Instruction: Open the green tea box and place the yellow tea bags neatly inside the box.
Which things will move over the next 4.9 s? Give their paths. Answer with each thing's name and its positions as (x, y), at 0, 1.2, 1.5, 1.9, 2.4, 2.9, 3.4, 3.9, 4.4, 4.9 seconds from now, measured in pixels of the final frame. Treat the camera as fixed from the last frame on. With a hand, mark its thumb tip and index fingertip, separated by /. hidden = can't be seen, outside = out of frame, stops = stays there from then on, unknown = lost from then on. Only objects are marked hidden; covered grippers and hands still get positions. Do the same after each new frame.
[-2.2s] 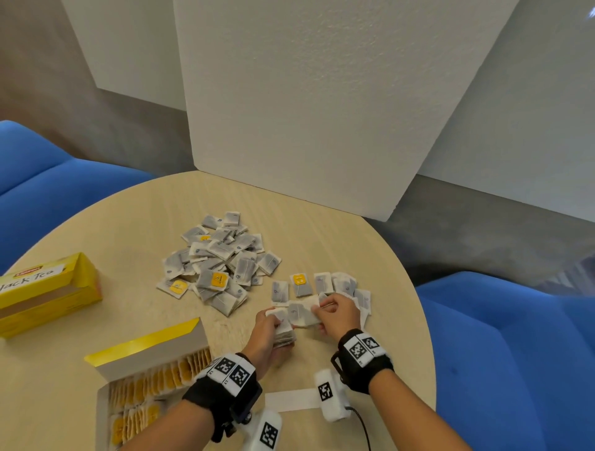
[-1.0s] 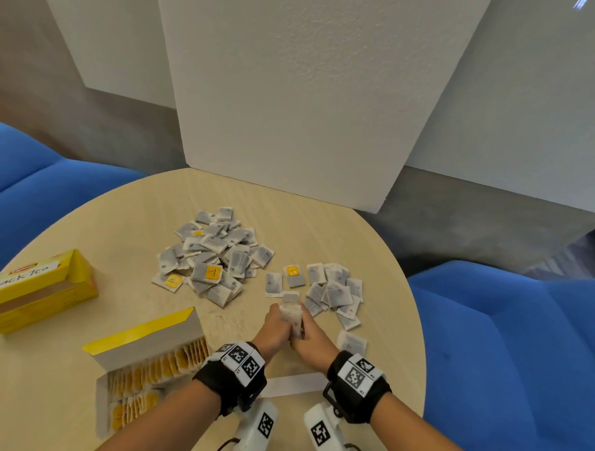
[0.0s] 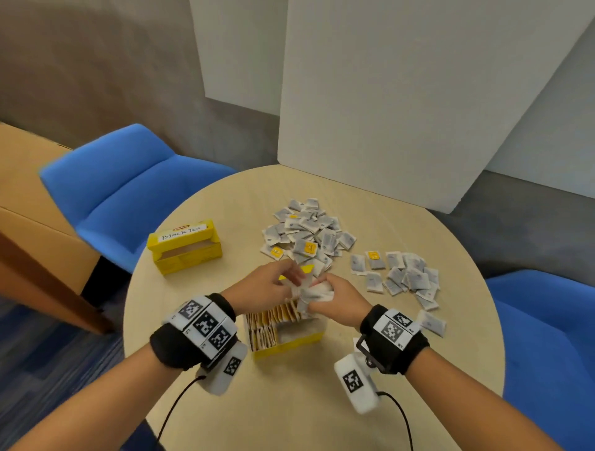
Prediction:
stack of tea bags: (315, 294) (294, 315) hidden hidden hidden hidden hidden hidden hidden hidden
left hand: (286, 291)/(305, 279) (248, 297)/(276, 289) stops
right hand: (304, 306)/(311, 287) (286, 328)/(299, 305) (294, 332)/(301, 305) (293, 335)/(301, 306) (292, 335)/(300, 330) (291, 325)/(304, 330) (297, 323)/(304, 328) (297, 331)/(301, 329) (297, 332)/(306, 295) (299, 330)/(306, 302)

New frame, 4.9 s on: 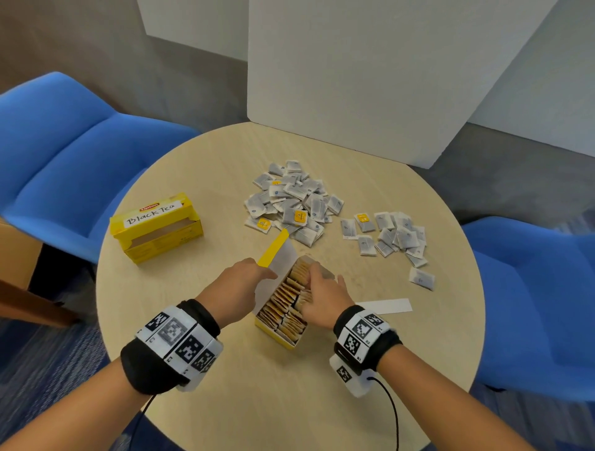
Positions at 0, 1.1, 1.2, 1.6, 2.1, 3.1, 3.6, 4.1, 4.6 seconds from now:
open yellow tea box with rows of tea bags: (287, 298) (275, 275) stops
stack of tea bags: hidden hidden hidden hidden (388, 238) (378, 256) (361, 251) (379, 258) (353, 260)
left hand: (246, 281)/(279, 264) (415, 235)/(423, 228) (406, 234)/(411, 227) (409, 244)/(410, 221) (386, 239)/(387, 233) (378, 253)/(382, 256) (363, 248)/(360, 246) (376, 244)/(379, 249) (351, 259)/(351, 251)
right hand: (303, 305)/(306, 275) (414, 237)/(416, 231) (406, 241)/(411, 234) (413, 240)/(419, 238) (408, 228)/(405, 222) (373, 258)/(383, 241) (389, 243)/(393, 236) (382, 253)/(385, 242) (366, 247)/(365, 231)

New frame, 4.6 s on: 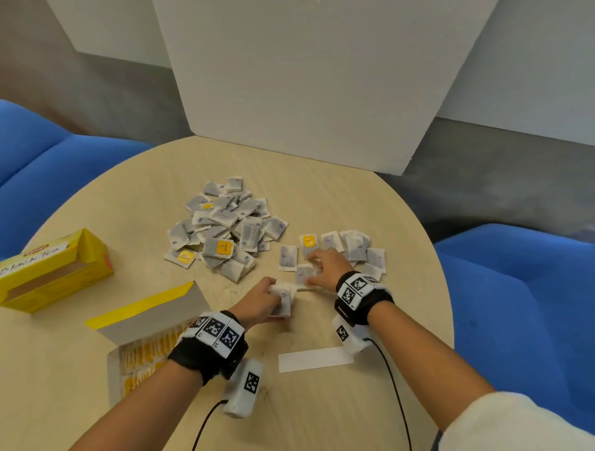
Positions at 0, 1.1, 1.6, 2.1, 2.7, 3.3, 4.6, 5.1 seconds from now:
stack of tea bags: (282, 300) (280, 300) (269, 297) (292, 297) (296, 293) (285, 299) (320, 314) (308, 303)
white tea bag: (288, 258) (288, 258) (288, 259) (301, 281) hidden hidden hidden hidden
white tea bag: hidden hidden hidden hidden (342, 271) (326, 285) hidden hidden
left hand: (277, 300)/(283, 287) (278, 295)/(284, 287) (264, 296)/(268, 283) (290, 292)/(289, 278) (298, 289)/(295, 271) (281, 294)/(280, 277) (313, 308)/(316, 285) (302, 294)/(301, 278)
right hand: (305, 280)/(309, 259) (277, 290)/(295, 272) (288, 261)/(288, 249) (310, 286)/(314, 275) (298, 296)/(297, 294) (323, 284)/(335, 275) (343, 288)/(347, 288) (371, 332)/(380, 317)

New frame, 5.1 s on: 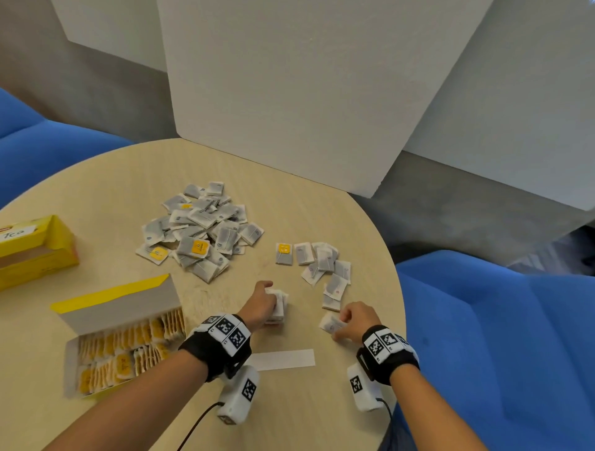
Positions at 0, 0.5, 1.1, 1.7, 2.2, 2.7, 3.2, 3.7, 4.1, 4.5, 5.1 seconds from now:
stack of tea bags: (276, 307) (286, 303) (280, 301) (282, 308) (288, 324) (279, 305) (274, 304) (274, 303) (279, 308) (280, 299) (273, 312)
white tea bag: (331, 324) (292, 297) hidden hidden hidden hidden hidden hidden hidden hidden hidden
white tea bag: (336, 286) (336, 286) (334, 286) (322, 282) (302, 292) hidden hidden hidden hidden hidden hidden
white tea bag: (332, 303) (332, 303) (332, 303) (332, 303) (332, 303) (332, 294) (287, 290) hidden hidden hidden hidden
left hand: (271, 297)/(272, 283) (280, 300)/(285, 283) (273, 290)/(274, 276) (277, 299)/(289, 286) (293, 289)/(302, 313) (271, 299)/(282, 297) (270, 287)/(277, 291) (272, 291)/(280, 287) (282, 297)/(289, 298) (278, 307)/(272, 277) (265, 327)/(263, 278)
right hand: (333, 337)/(342, 324) (294, 305)/(303, 302) (337, 280)/(343, 287) (329, 281)/(325, 275) (281, 302)/(293, 291) (325, 303)/(344, 290) (284, 297)/(295, 290) (273, 293)/(287, 293) (279, 292)/(290, 276) (267, 319)/(275, 283) (277, 325)/(267, 278)

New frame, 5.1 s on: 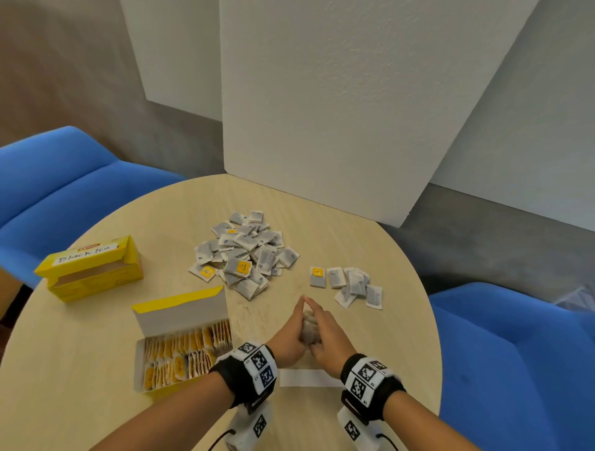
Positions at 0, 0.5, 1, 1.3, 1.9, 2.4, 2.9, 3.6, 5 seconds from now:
open yellow tea box with rows of tea bags: (183, 346) (183, 346) (183, 346) (183, 346) (183, 346) (186, 334) (189, 331) stops
stack of tea bags: (310, 328) (308, 332) (304, 333) (303, 329) (274, 323) (221, 335) (221, 333) (217, 332) (216, 328)
left hand: (302, 342)/(300, 296) (309, 348)/(303, 309) (307, 352)/(301, 313) (309, 344)/(298, 308) (267, 334)/(267, 279) (187, 385)/(218, 351) (185, 392)/(223, 350) (199, 393)/(220, 351) (189, 378)/(215, 355)
right hand: (313, 341)/(304, 295) (298, 348)/(298, 312) (304, 349)/(303, 302) (298, 342)/(300, 315) (257, 348)/(267, 315) (197, 354)/(213, 333) (200, 350)/(239, 308) (202, 352)/(225, 331) (205, 347)/(227, 323)

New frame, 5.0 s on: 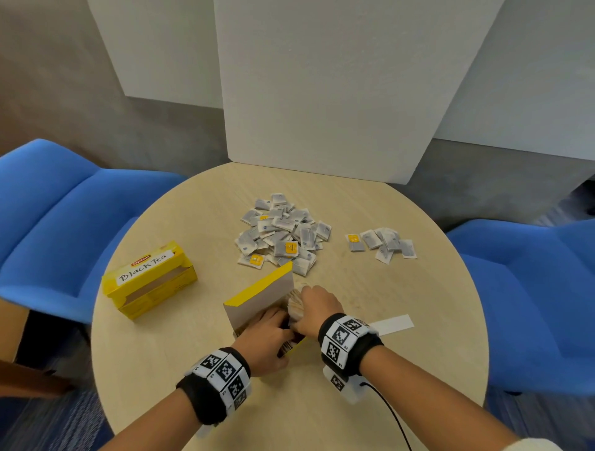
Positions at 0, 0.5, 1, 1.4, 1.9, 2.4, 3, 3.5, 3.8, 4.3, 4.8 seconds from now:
open yellow tea box with rows of tea bags: (267, 312) (266, 311) (267, 309) (266, 308) (269, 309) (274, 307) (279, 307) (280, 305) (279, 306) (278, 305) (282, 309)
stack of tea bags: (296, 306) (294, 308) (296, 321) (299, 322) hidden hidden hidden hidden hidden hidden hidden
left hand: (286, 354)/(297, 330) (287, 353)/(298, 332) (287, 353)/(300, 329) (286, 369)/(291, 347) (287, 366)/(290, 336) (323, 322)/(316, 300) (316, 332)/(308, 308) (315, 354)/(311, 330) (301, 343)/(304, 329) (313, 337)/(306, 307) (282, 349)/(292, 337)
right hand: (293, 324)/(303, 299) (296, 329)/(302, 298) (294, 331)/(285, 308) (294, 331)/(294, 315) (293, 331)/(295, 321) (319, 322)/(312, 309) (312, 311)/(316, 313) (310, 319)/(315, 320) (308, 328)/(314, 325) (309, 323)/(319, 323) (315, 316)/(312, 311)

